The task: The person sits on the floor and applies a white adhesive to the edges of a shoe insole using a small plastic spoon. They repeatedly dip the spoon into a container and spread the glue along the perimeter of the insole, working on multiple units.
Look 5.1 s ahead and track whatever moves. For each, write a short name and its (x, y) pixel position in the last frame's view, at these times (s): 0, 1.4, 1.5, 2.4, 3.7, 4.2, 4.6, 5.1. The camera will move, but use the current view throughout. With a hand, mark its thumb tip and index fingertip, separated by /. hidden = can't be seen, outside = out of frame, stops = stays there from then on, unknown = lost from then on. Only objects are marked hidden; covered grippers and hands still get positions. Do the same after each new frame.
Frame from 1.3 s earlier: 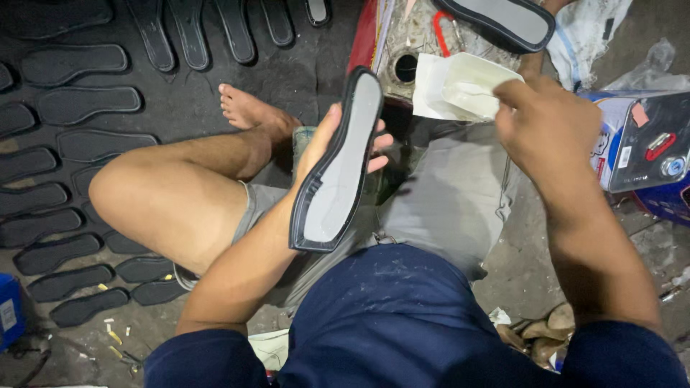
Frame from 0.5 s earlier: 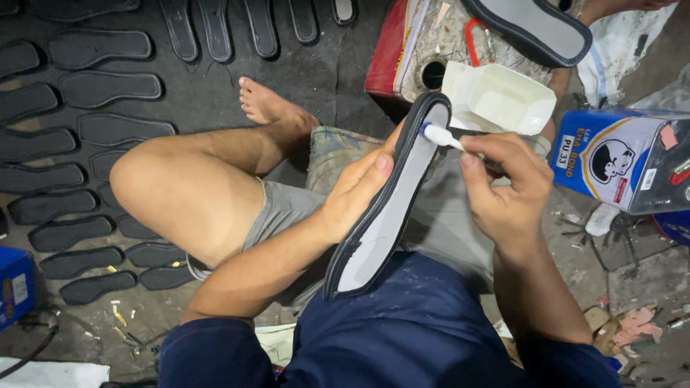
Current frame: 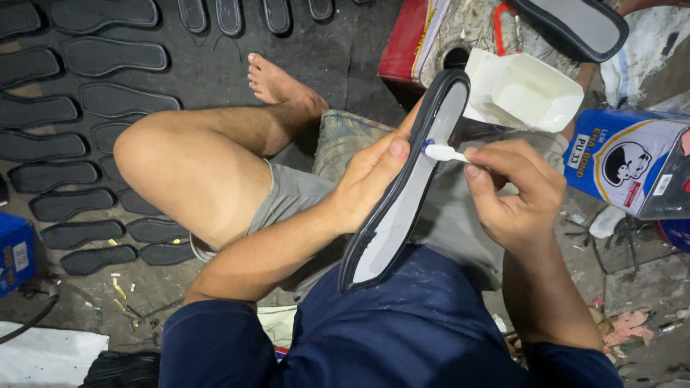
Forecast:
white toothbrush glue applicator: (459, 156) (418, 206) (416, 208) (425, 204) (532, 166) (446, 166) (444, 171) (438, 181)
grey insole with black rim: (406, 181) (398, 147) (397, 145) (402, 145) (420, 110) (430, 117) stops
left hand: (403, 144)/(432, 102) (371, 128)/(375, 80) (368, 131)/(375, 78) (378, 130)/(385, 83) (382, 113)/(425, 80) (396, 134)/(425, 95) stops
right hand: (473, 163)/(476, 153) (435, 204)/(434, 198) (432, 206)/(434, 201) (442, 205)/(442, 198) (544, 172)/(546, 155) (459, 172)/(461, 163) (462, 176)/(463, 169) (452, 181)/(454, 173)

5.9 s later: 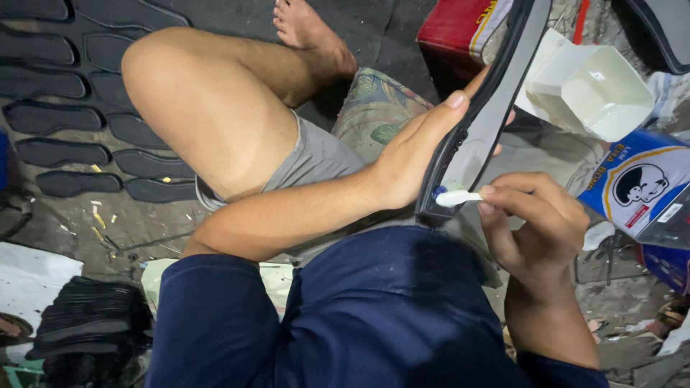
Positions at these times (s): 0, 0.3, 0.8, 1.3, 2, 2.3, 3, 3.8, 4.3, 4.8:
white toothbrush glue applicator: (470, 196) (467, 201) (472, 199) (556, 220) (598, 186) (555, 158) (494, 122) (490, 133) (488, 135) (597, 189)
grey insole with black rim: (487, 112) (486, 112) (484, 132) (483, 155) (503, 99) (467, 109) (478, 132) (471, 145) (471, 146) (451, 151)
left hand: (458, 97)/(495, 73) (456, 97)/(496, 75) (468, 105)/(503, 145) (468, 111)/(518, 142) (370, 26)/outside (392, 36)/outside (424, 94)/(490, 33) (430, 89)/(490, 47) (429, 84)/(491, 48) (401, 45)/(492, 57)
right hand: (482, 193)/(492, 194) (480, 194)/(488, 195) (492, 192)/(497, 188) (526, 229)/(562, 194) (516, 184)/(637, 117) (522, 187)/(601, 135) (509, 133)/(518, 121) (512, 137)/(520, 126) (506, 138)/(515, 128) (539, 163)/(556, 150)

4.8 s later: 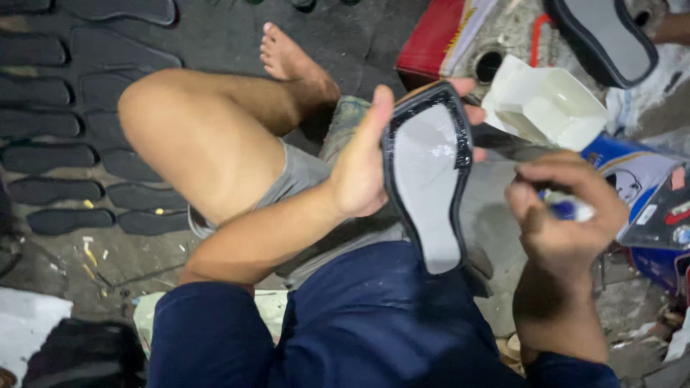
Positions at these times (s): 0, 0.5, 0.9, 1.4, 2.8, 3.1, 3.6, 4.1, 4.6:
white toothbrush glue applicator: (563, 206) (532, 187) (519, 192) (520, 180) hidden hidden hidden (626, 212) (564, 112)
grey insole with black rim: (428, 177) (419, 181) (419, 182) (419, 189) outside outside outside stops
grey insole with black rim: (604, 32) (604, 32) (604, 32) (604, 32) (604, 32) (604, 32) (604, 32) outside (477, 139)
left hand: (374, 87)/(459, 91) (379, 88)/(461, 100) (379, 91)/(459, 101) (401, 98)/(473, 116) outside outside outside (576, 22)/outside (438, 17)/outside
right hand: (509, 184)/(524, 172) (483, 173)/(484, 165) (476, 172)/(483, 166) (486, 165)/(489, 173) (678, 13)/(678, 21) outside (642, 73)/(647, 77) (610, 213)/(622, 216) (570, 127)/(579, 121)

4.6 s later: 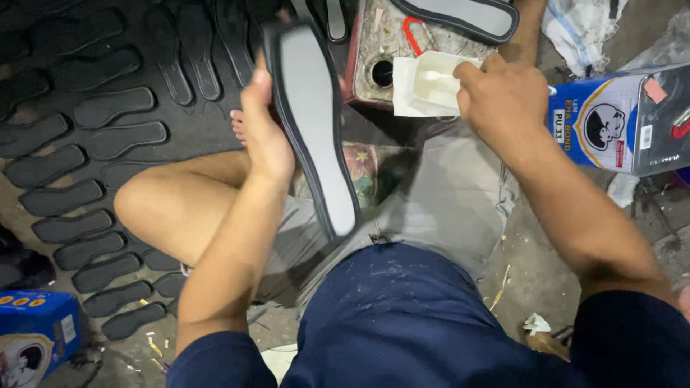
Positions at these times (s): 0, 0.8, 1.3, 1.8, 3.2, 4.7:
white toothbrush glue applicator: (448, 79) (397, 158) (385, 149) (380, 165) (456, 87) (385, 161)
grey insole with black rim: (313, 129) (352, 201) (349, 197) (349, 194) (370, 193) (351, 150)
left hand: (255, 68)/(301, 40) (321, 153)/(345, 115) (318, 151)/(343, 112) (317, 147)/(341, 115) (334, 162)/(373, 149) (321, 150)/(345, 117)
right hand: (461, 87)/(464, 80) (408, 167)/(408, 156) (397, 153)/(398, 149) (395, 164)/(392, 156) (477, 103)/(472, 90) (400, 161)/(398, 154)

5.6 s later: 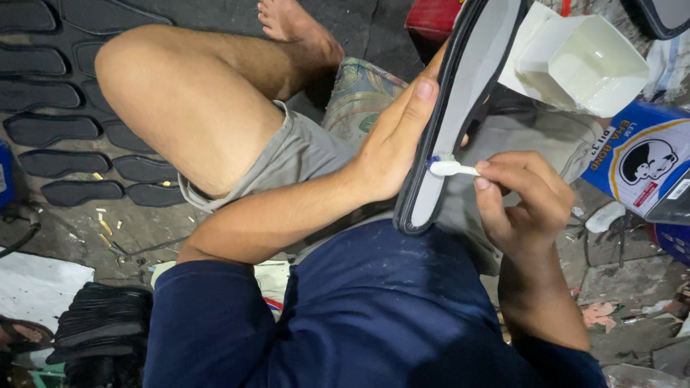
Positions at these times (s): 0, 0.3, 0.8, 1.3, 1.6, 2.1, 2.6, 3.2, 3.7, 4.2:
white toothbrush glue applicator: (464, 169) (457, 178) (477, 161) (457, 181) (452, 192) (446, 200) (458, 206) (654, 152) (594, 165) (588, 190)
grey insole with black rim: (458, 102) (450, 101) (456, 102) (450, 104) (449, 101) (449, 106) (449, 119) (476, 165) (471, 67) (471, 167)
left hand: (426, 84)/(454, 45) (419, 78)/(447, 40) (427, 81)/(455, 40) (421, 76)/(449, 38) (417, 73)/(446, 34) (418, 68)/(452, 33) (429, 75)/(478, 101) (482, 97)/(530, 133) (403, 88)/outside (426, 139)/(466, 16)
right hand: (482, 171)/(484, 164) (478, 180)/(477, 174) (493, 169)/(496, 164) (477, 182)/(478, 177) (471, 189)/(475, 186) (467, 193)/(470, 194) (486, 198)/(485, 194) (602, 148)/(602, 117) (524, 174)/(540, 151) (531, 150)/(555, 130)

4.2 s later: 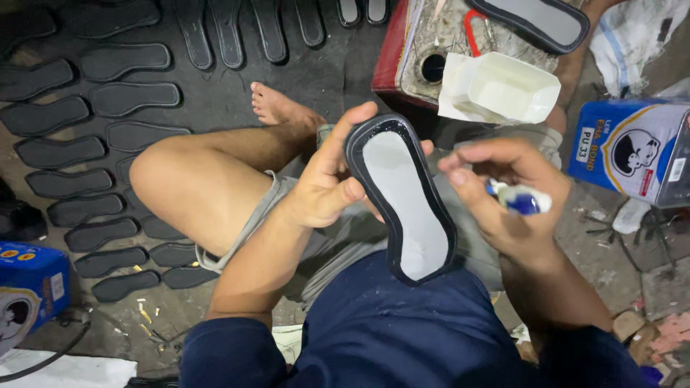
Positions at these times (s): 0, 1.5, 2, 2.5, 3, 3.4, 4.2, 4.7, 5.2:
white toothbrush glue applicator: (513, 196) (432, 172) (428, 185) (429, 180) (424, 184) (429, 178) (412, 145) (405, 161) (411, 147)
grey insole with black rim: (404, 199) (405, 186) (406, 183) (408, 185) (410, 196) (411, 199) (365, 201) stops
left hand: (360, 187)/(371, 100) (394, 230)/(367, 170) (393, 225)/(369, 168) (395, 224)/(373, 161) (391, 221)/(374, 157) (381, 197)/(379, 126) (343, 145)/(369, 103) (337, 139)/(361, 96) (340, 143)/(363, 99)
right hand: (460, 175)/(471, 157) (453, 175)/(461, 167) (449, 183)/(458, 176) (449, 178)/(456, 172) (444, 178)/(450, 173) (451, 170)/(456, 162) (435, 147)/(435, 139) (431, 160)/(428, 153) (434, 148)/(434, 141)

